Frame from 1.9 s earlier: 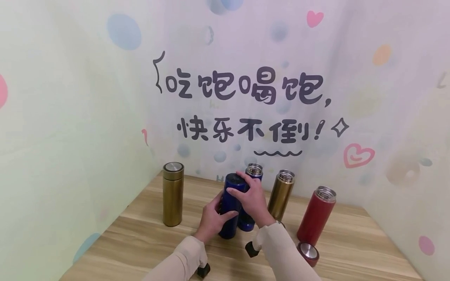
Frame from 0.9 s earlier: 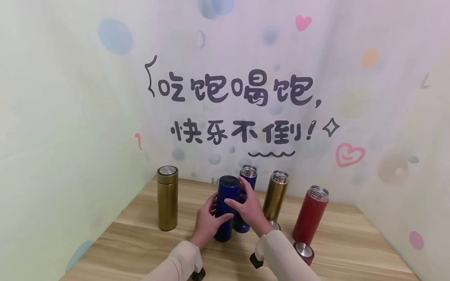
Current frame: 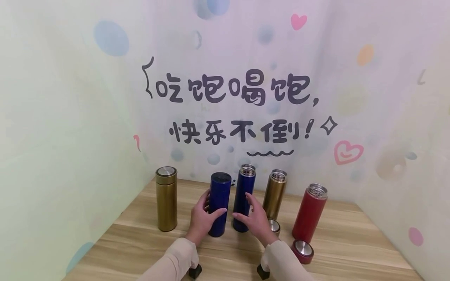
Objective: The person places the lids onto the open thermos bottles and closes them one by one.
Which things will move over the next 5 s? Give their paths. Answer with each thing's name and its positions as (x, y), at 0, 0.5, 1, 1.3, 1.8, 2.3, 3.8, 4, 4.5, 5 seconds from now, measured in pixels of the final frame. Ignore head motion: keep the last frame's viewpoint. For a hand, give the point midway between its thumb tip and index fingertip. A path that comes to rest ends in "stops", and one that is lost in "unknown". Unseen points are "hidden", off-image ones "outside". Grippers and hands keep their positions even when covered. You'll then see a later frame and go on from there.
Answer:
blue thermos with lid: (219, 204) (212, 199) (207, 196) (205, 195) (202, 193) stops
blue thermos lid: (240, 225) (240, 225) (241, 222) (241, 222) (241, 222) (241, 221) (246, 223) (248, 224) (253, 228) (254, 230)
left hand: (218, 197) (211, 193) (206, 190) (204, 188) (200, 187) (199, 186) (213, 194) (220, 194) (230, 185) (240, 178)
right hand: (239, 202) (242, 211) (241, 216) (241, 218) (241, 220) (241, 220) (244, 222) (246, 223) (252, 227) (253, 229)

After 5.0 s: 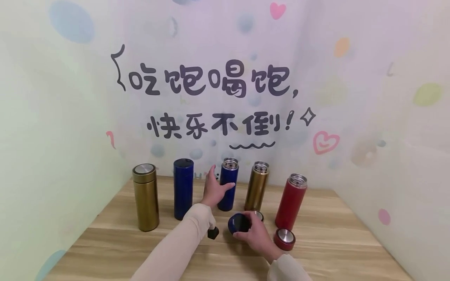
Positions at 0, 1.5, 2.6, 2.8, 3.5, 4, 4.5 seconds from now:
blue thermos bottle: (228, 185) (227, 190) (225, 197) stops
blue thermos lid: (238, 224) (242, 225) (243, 221) (243, 219) (243, 208) (243, 194) (241, 183)
left hand: (224, 173) (226, 180) (224, 188) stops
right hand: (237, 223) (240, 224) (241, 220) (241, 218) (242, 207) (243, 194) (241, 182)

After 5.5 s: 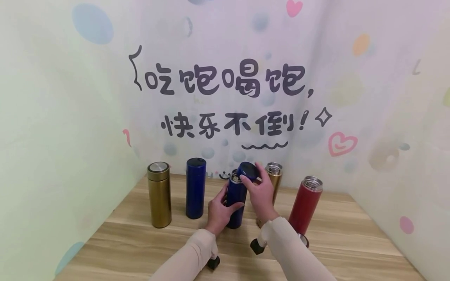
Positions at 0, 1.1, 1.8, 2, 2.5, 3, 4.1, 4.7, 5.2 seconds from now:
right hand: (248, 167) (238, 169) stops

